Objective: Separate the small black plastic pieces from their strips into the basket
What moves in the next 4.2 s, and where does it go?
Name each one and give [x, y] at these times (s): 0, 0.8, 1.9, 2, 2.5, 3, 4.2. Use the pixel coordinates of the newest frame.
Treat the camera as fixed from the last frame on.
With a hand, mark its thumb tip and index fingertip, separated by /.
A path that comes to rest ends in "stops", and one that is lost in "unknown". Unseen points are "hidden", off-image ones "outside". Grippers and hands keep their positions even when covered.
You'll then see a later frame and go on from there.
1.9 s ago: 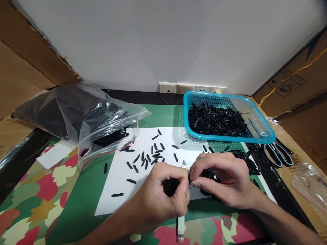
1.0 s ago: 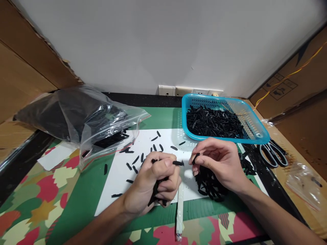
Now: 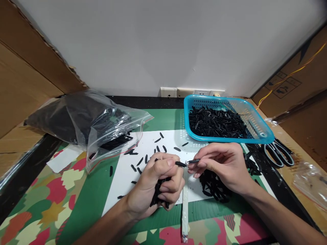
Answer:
bunch of small black plastic strips: [159, 191] [167, 177] [170, 179] [170, 180] [168, 189] [170, 174] [168, 165]
small black plastic strip: hidden hidden [176, 177] [181, 172] [187, 167] [187, 164] [184, 163]
left hand: [180, 158]/[161, 177] [186, 156]/[172, 177] [177, 146]/[176, 162] [180, 149]/[178, 166] [185, 159]/[178, 176] [186, 155]/[180, 174] [188, 152]/[177, 170]
right hand: [196, 162]/[196, 162] [189, 168]/[190, 164] [177, 182]/[179, 183] [182, 175]/[186, 177] [189, 171]/[193, 172] [192, 168]/[189, 173] [186, 167]/[188, 179]

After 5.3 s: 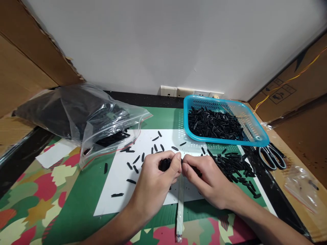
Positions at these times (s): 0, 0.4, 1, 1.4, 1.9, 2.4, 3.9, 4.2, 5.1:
left hand: [189, 158]/[177, 175] [184, 156]/[176, 176] [180, 149]/[175, 172] [180, 149]/[174, 173] [180, 153]/[174, 175] [184, 152]/[176, 175] [181, 151]/[176, 176] [180, 151]/[176, 175] [182, 155]/[179, 180]
right hand: [182, 167]/[191, 180] [182, 172]/[190, 183] [187, 165]/[193, 176] [185, 167]/[183, 172] [183, 167]/[180, 174] [184, 166]/[182, 178] [186, 170]/[191, 182] [186, 169]/[186, 178] [188, 167]/[190, 173]

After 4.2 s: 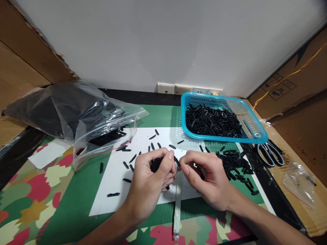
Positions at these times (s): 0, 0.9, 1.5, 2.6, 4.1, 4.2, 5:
bunch of small black plastic strips: [156, 165] [158, 168] [163, 172] [165, 178] [169, 184] [167, 182] [164, 182]
small black plastic strip: [177, 161] [179, 162] [184, 164] [184, 164] [185, 166] [185, 165] [184, 168]
left hand: [175, 151]/[172, 175] [178, 155]/[175, 179] [182, 158]/[178, 180] [178, 164]/[181, 180] [178, 171]/[185, 179] [178, 170]/[186, 176] [176, 172]/[186, 175]
right hand: [182, 168]/[182, 177] [184, 166]/[186, 173] [187, 168]/[184, 177] [185, 169]/[190, 175] [186, 174]/[189, 188] [189, 171]/[191, 183] [190, 172]/[187, 176]

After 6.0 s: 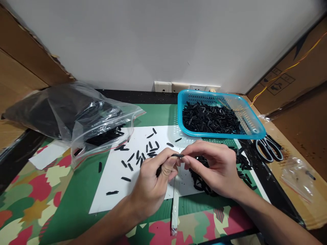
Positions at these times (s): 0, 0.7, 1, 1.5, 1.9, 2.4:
bunch of small black plastic strips: [158, 172] [162, 180] [162, 181] [160, 179] [156, 177] [156, 185]
left hand: [176, 156]/[181, 169] [177, 151]/[178, 169] [177, 151]/[176, 171] [173, 148]/[170, 171] [166, 141]/[164, 165] [167, 144]/[166, 174]
right hand: [184, 160]/[182, 159] [184, 152]/[185, 159] [185, 152]/[186, 156] [182, 161]/[180, 158] [219, 125]/[218, 123] [175, 166]/[170, 167]

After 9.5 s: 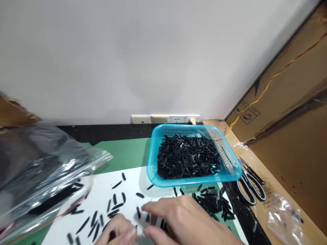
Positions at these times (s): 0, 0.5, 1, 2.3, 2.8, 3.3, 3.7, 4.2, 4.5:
small black plastic strip: hidden hidden hidden [149, 234] [150, 237] [151, 238] [152, 244] outside [147, 237]
right hand: [150, 230]/[142, 211] outside/[126, 225] [149, 241]/[157, 223] [156, 239]/[154, 242] [157, 241]/[155, 241] [158, 243]/outside [158, 243]/outside outside [159, 235]/[161, 240]

